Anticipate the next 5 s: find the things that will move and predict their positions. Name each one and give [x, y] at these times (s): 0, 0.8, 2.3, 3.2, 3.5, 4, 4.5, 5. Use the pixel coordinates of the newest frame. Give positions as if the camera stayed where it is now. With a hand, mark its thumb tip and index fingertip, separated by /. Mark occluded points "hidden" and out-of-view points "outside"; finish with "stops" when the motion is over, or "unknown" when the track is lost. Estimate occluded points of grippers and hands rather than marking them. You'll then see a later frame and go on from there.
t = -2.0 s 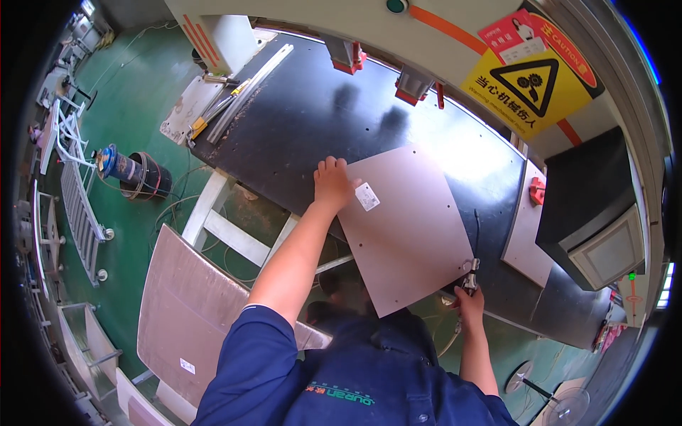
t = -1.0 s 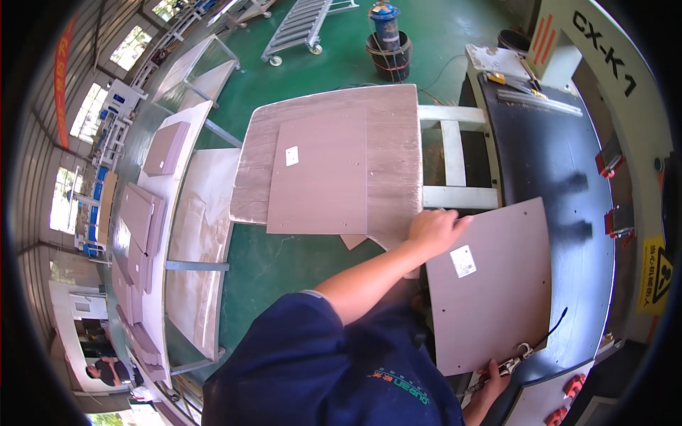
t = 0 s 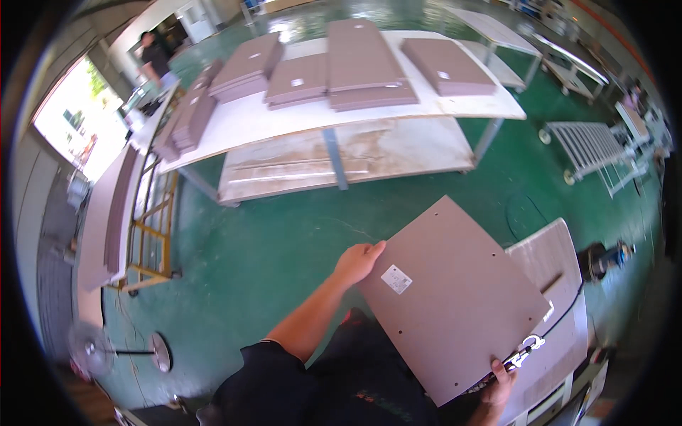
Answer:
square mauve panel with white label: [453, 298] [336, 183] [302, 78] hidden hidden hidden hidden hidden
square mauve panel with white label: [550, 332] [550, 332] [550, 332] [530, 344] [500, 363] outside outside outside
air blow gun with long black nozzle and hose: [520, 355] [397, 217] [397, 299] [283, 423] outside outside outside outside
left hand: [377, 240]/[374, 256] [287, 210]/[294, 194] [295, 122]/[294, 111] [498, 321]/[492, 324] [468, 334]/[473, 333] [487, 412]/[494, 409] outside outside
right hand: [493, 363]/[505, 347] [375, 228]/[385, 221] [382, 283]/[386, 284] [296, 418]/[295, 415] outside outside outside outside

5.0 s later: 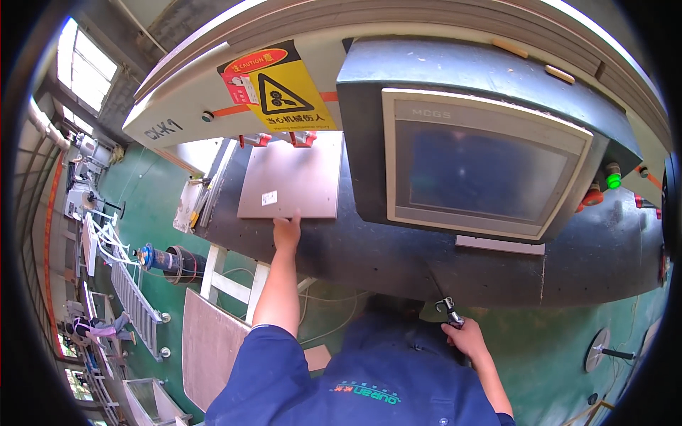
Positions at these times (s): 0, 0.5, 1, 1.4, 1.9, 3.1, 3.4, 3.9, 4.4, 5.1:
square mauve panel with white label: [499, 245] [499, 245] [499, 245] [499, 245] [499, 245] [514, 272] [517, 251] [510, 255] [518, 266] [524, 264]
air blow gun with long black nozzle and hose: [450, 311] [448, 321] [459, 317] [476, 322] [482, 325] [511, 351] [508, 348] [501, 353] [510, 350] [521, 343]
left hand: [306, 214]/[291, 220] [301, 193]/[276, 187] [249, 152]/[223, 145] [237, 132]/[207, 121] [262, 177]/[252, 171] [455, 282]/[469, 242] [474, 258]/[469, 214] [463, 269]/[452, 233] [457, 307]/[470, 269] [462, 272]/[468, 254]
right hand: [444, 326]/[449, 331] [436, 333]/[441, 339] [446, 328]/[448, 333] [465, 332]/[467, 337] [472, 336]/[475, 341] [501, 357]/[498, 365] [499, 356]/[496, 363] [493, 362]/[489, 368] [500, 357]/[498, 364] [511, 349]/[507, 357]

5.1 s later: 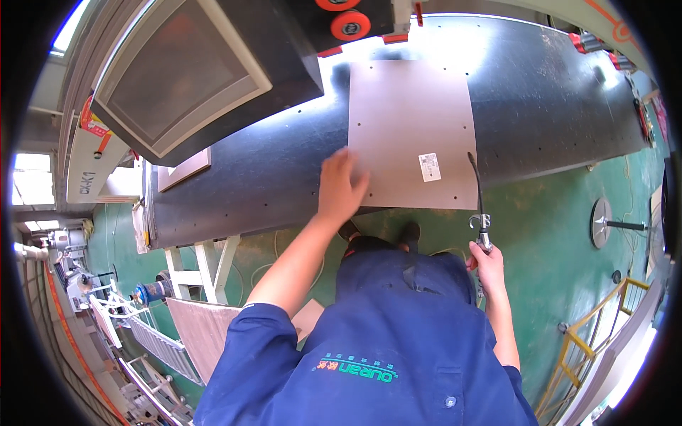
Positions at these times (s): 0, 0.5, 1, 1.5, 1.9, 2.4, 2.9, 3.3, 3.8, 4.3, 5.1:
square mauve panel with white label: [183, 170] [183, 170] [183, 170] [183, 170] [183, 170] [183, 170] [183, 170] [183, 170] [183, 170] [181, 152] [197, 168]
square mauve panel with white label: [412, 133] [410, 131] [407, 134] [380, 96] [380, 92] [382, 120] stops
air blow gun with long black nozzle and hose: [484, 232] [487, 206] [477, 199] [456, 202] [455, 213] [435, 212] [361, 201] [309, 209] [296, 203] [393, 174] [567, 79]
left hand: [361, 172]/[355, 150] [358, 150]/[352, 137] [398, 178]/[390, 135] [387, 134]/[368, 102] [383, 130]/[368, 97] [371, 188]/[357, 167] [287, 223]/[270, 209] [262, 202]/[248, 190] [229, 173]/[213, 164] [222, 165]/[209, 159] [237, 200]/[215, 198]
right hand: [473, 243]/[473, 253] [478, 217]/[478, 229] [465, 210]/[466, 214] [447, 217]/[446, 216] [446, 229]/[448, 232] [433, 223]/[436, 236] [360, 210]/[374, 224] [308, 218]/[324, 232] [294, 215]/[310, 227] [389, 181]/[384, 202] [562, 65]/[552, 87]

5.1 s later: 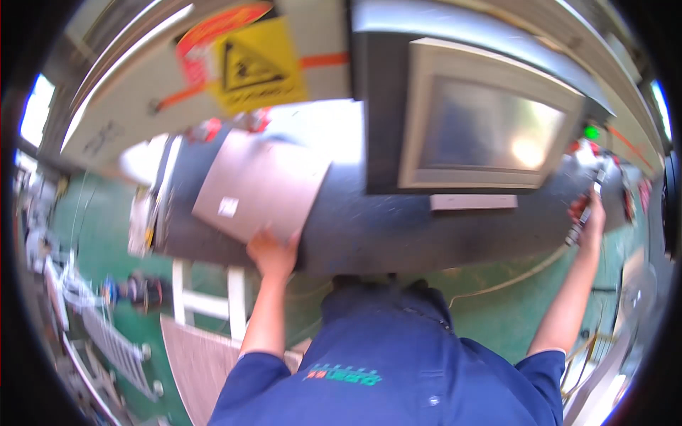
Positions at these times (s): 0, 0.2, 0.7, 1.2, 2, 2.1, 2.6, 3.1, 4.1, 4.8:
square mauve panel with white label: [263, 186] [257, 191] [253, 199] [240, 203] [223, 202] [221, 201] [226, 179] [228, 177] [231, 172] [257, 193]
air blow gun with long black nozzle and hose: [593, 194] [590, 183] [596, 187] [587, 182] [515, 236] [487, 247] [422, 266] [396, 259] [403, 279] [475, 294]
left hand: [295, 234]/[267, 225] [303, 236]/[277, 220] [267, 265]/[255, 243] [257, 238]/[233, 234] [240, 251]/[218, 231] [244, 249]/[222, 227] [264, 211]/[235, 187] unknown
right hand: [592, 185]/[582, 197] [591, 177]/[581, 191] [595, 185]/[581, 194] [586, 178]/[571, 193] [514, 238]/[505, 253] [481, 252]/[479, 269] [415, 277]/[420, 289] [390, 266]/[398, 281] [398, 285]/[402, 300] [472, 297]/[462, 319]

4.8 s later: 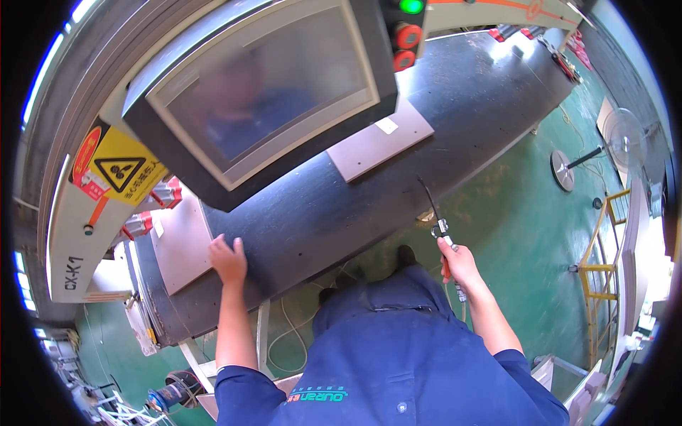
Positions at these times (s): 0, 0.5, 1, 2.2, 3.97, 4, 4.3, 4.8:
square mauve panel with white label: [378, 136] [378, 136] [378, 136] [378, 136] [378, 136] [378, 136] [376, 123] [407, 148]
air blow gun with long black nozzle and hose: [444, 234] [462, 228] [467, 235] [478, 240] [471, 220] stops
left hand: [235, 241]/[218, 235] [366, 183]/[350, 162] [366, 169]/[355, 159] [326, 142]/[301, 138] [412, 141]/[395, 126] [411, 142]/[394, 127] [412, 151]/[393, 130] [393, 209]/[371, 186]
right hand: [443, 239]/[445, 264] [460, 235]/[463, 256] [467, 240]/[474, 258] [477, 245]/[479, 259] [475, 227]/[479, 243] stops

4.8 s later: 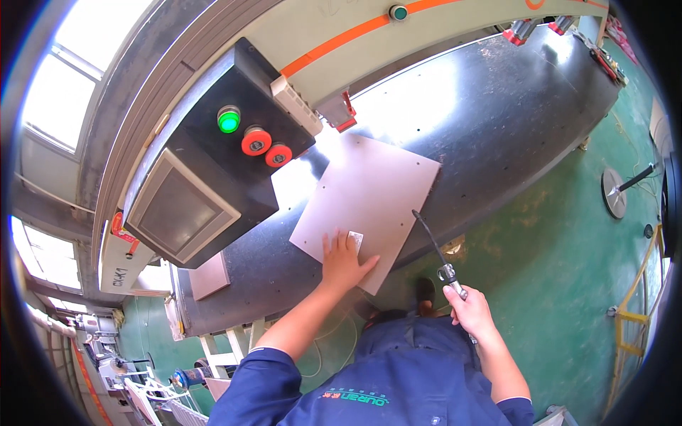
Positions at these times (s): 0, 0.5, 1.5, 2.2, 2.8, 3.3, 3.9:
square mauve panel with white label: [368, 208] [349, 174] [297, 177] stops
air blow gun with long black nozzle and hose: [452, 280] [444, 285] [427, 270] [400, 264] [336, 283] [294, 292] [298, 326]
left hand: [373, 259]/[353, 235] [358, 218]/[352, 195] [167, 266]/[156, 274] [143, 266]/[135, 259] [249, 284]/[234, 280] [263, 286]/[246, 281] [361, 365]/[365, 365]
right hand: [447, 289]/[451, 305] [439, 294]/[444, 309] [424, 279]/[432, 294] [399, 271]/[410, 286] [337, 293]/[355, 300] [295, 301]/[312, 306] [303, 329]/[317, 322]

